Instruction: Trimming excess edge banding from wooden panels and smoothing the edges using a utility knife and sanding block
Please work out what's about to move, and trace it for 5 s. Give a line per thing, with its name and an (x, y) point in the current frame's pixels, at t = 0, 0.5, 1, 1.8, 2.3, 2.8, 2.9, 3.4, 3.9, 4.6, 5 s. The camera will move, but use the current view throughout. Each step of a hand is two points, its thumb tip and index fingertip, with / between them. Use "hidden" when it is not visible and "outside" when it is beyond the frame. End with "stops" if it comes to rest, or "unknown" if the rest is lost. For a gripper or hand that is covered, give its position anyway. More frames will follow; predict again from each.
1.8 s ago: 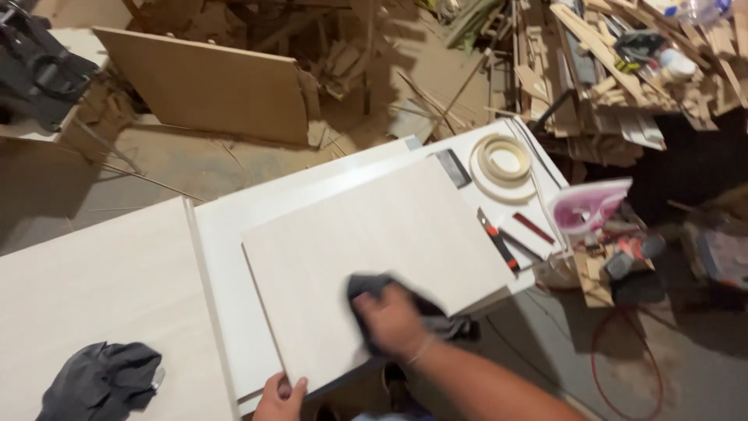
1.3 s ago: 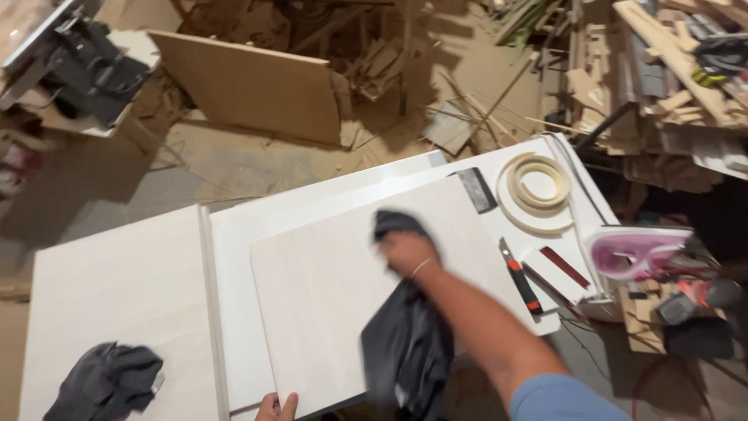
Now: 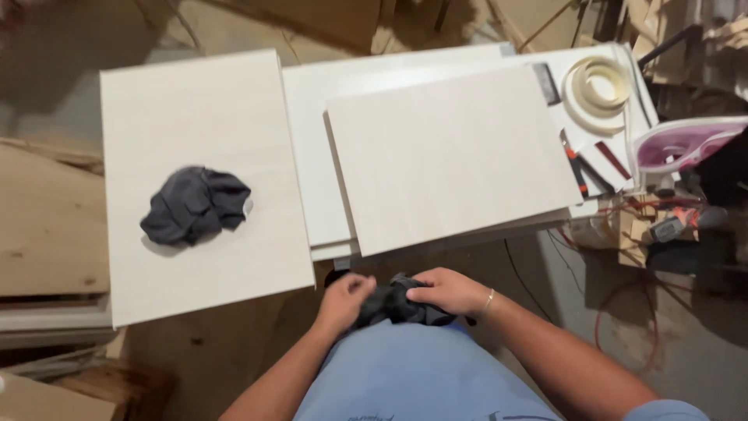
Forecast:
pale wood-grain panel: (450, 158) (447, 152) (450, 153) (424, 153) (458, 148) (459, 143) (460, 143) (431, 165) (408, 194) (404, 198) (401, 196)
large dark gray cloth: (397, 304) (449, 314) (470, 260) (453, 183) stops
white sanding block with red sandpaper: (604, 167) (604, 167) (604, 167) (604, 167) (604, 167) (581, 168) (577, 168) (395, 235) (366, 250) (387, 245) (376, 251)
left hand: (378, 282)/(373, 281) (366, 256)/(370, 259) (366, 255)/(370, 258) (357, 257)/(362, 263) (360, 265)/(362, 259) (363, 247)/(357, 237) (367, 228)/(361, 217) (344, 217)/(375, 173) (353, 215)/(384, 175) stops
right hand: (408, 296)/(409, 301) (444, 301)/(444, 309) (480, 238)/(475, 236) (550, 163)/(558, 155) unknown

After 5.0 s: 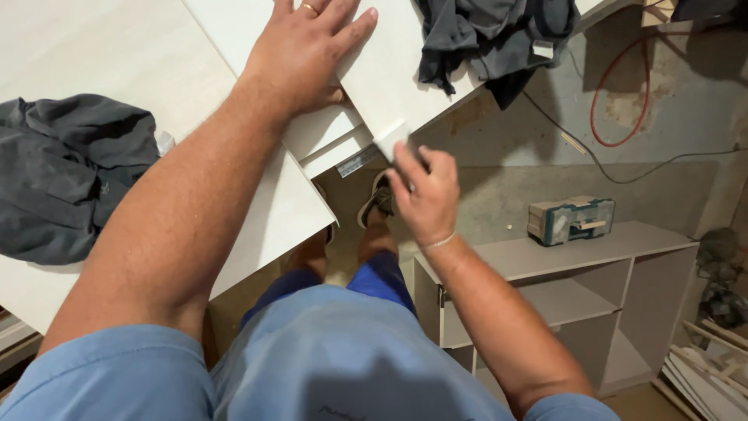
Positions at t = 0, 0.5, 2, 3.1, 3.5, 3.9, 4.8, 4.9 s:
pale wood-grain panel: (403, 41) (405, 43) (395, 31) outside outside outside outside outside
white sanding block with red sandpaper: (400, 150) (415, 139) (387, 172) (536, 173) outside outside outside outside
left hand: (347, 97)/(373, 12) (342, 98)/(375, 12) (372, 109)/(346, 110) (379, 151)/(362, 144) (375, 150)/(361, 145) (375, 157)/(361, 152) (365, 132)/(334, 113) (356, 102)/(313, 94)
right hand: (391, 170)/(400, 144) (404, 164)/(411, 139) (391, 199)/(383, 149) (533, 195)/(533, 153) (621, 9)/outside outside outside outside

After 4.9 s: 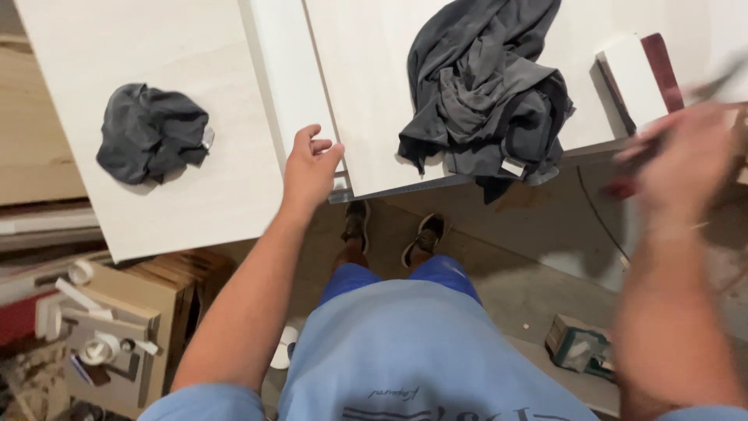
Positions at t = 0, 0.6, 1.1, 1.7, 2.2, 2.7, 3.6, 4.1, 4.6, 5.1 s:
pale wood-grain panel: (491, 70) (447, 108) (439, 117) (437, 117) (443, 111) (470, 33) (466, 61) (501, 45) stops
large dark gray cloth: (485, 99) (485, 99) (485, 99) (485, 99) (485, 99) (485, 99) (485, 99) (485, 99) (479, 103) (309, 147)
white sanding block with red sandpaper: (640, 84) (640, 84) (640, 84) (640, 84) (640, 84) (640, 84) (640, 84) (641, 67) (722, 37) (713, 42)
orange and black utility knife: (666, 140) (376, 208) (359, 209) (355, 206) (360, 243) (452, 266) outside outside stops
left hand: (337, 146)/(319, 130) (363, 116)/(351, 127) (359, 114)/(346, 125) (359, 113)/(342, 125) (363, 113)/(351, 124) (374, 129)/(358, 119) (349, 192)/(352, 183) (468, 138)/(429, 94) (491, 126)/(499, 94) (263, 143)/(243, 128)
right hand: (679, 112)/(642, 137) (376, 205)/(372, 212) (365, 200)/(359, 214) (365, 198)/(358, 214) (361, 226)/(365, 240) (444, 262)/(450, 258) (746, 36)/outside (606, 108)/(666, 41) (695, 70)/(731, 29) (695, 74)/(733, 42)

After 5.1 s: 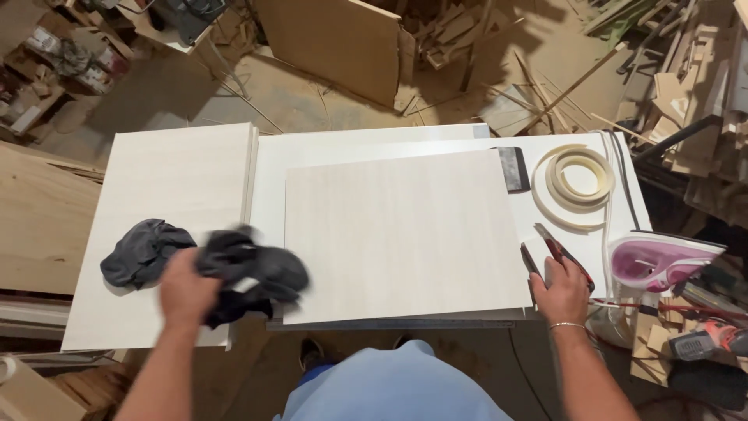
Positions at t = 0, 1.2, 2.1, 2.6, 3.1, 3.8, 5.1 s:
pale wood-grain panel: (400, 237) (397, 241) (419, 204) (418, 292) (415, 262) (302, 173) (390, 247)
large dark gray cloth: (245, 278) (200, 296) stops
white sanding block with red sandpaper: (538, 257) hidden (555, 270) stops
left hand: (217, 271)/(207, 258) (292, 241)/(291, 248) (252, 233)/(254, 225) (200, 291)/(207, 246) (90, 240)/(87, 191) (65, 224)/(63, 145) (294, 245)/(283, 257)
right hand: (533, 276)/(550, 259) (498, 198)/(507, 208) (696, 167)/(622, 174) outside/(712, 234) unknown

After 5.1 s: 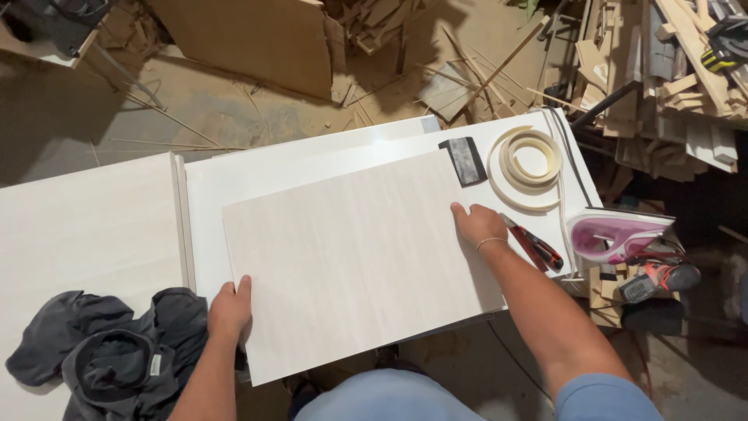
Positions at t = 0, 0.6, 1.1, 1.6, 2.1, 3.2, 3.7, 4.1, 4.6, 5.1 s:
pale wood-grain panel: (356, 260) (350, 254) (350, 258) (369, 256) (362, 257) (351, 251) (342, 255) (350, 245) (367, 248) (370, 254)
left hand: (249, 278)/(240, 291) (352, 298)/(337, 260) (354, 300)/(338, 261) (282, 242)/(246, 232) (237, 217)/(230, 206) (263, 393)/(269, 380) (254, 363)/(257, 366) (254, 365)/(243, 367) (350, 316)/(320, 285) (438, 305)/(419, 262)
right hand: (453, 205)/(471, 213) (429, 173)/(450, 158) (446, 159)/(447, 147) (395, 253)/(407, 223) (393, 288)/(408, 257) (390, 295)/(403, 266) (485, 301)/(499, 288) (495, 301)/(495, 303) (499, 310)/(495, 301) (523, 264)/(537, 249)

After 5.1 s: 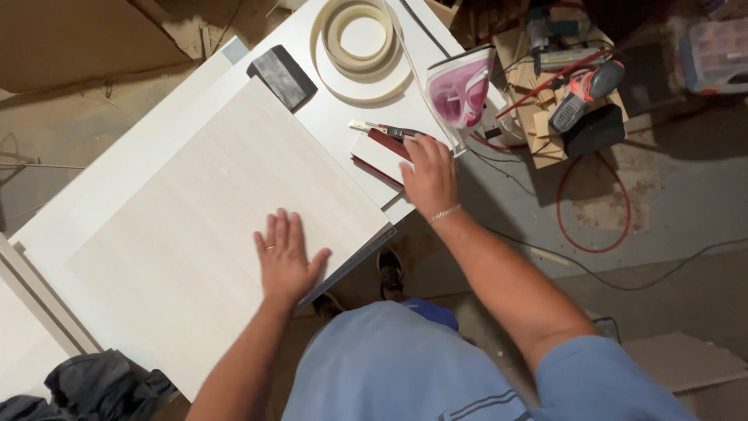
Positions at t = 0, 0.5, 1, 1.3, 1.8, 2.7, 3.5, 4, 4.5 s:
pale wood-grain panel: (228, 240) (228, 233) (259, 210) (275, 205) (290, 196) stops
orange and black utility knife: (392, 131) (391, 125) (424, 180) (413, 249) (394, 247) (396, 245) (400, 243) (418, 254) (408, 241)
left hand: (331, 251)/(296, 216) (342, 252)/(317, 212) (347, 195)/(325, 151) (364, 203)/(347, 163) stops
right hand: (401, 164)/(406, 142) (399, 129)/(398, 130) (423, 199)/(425, 176) (406, 235)/(400, 237) (389, 236)/(381, 246) (392, 234)/(387, 247) (398, 238)/(391, 249) (410, 231)/(398, 243) (408, 227)/(391, 244)

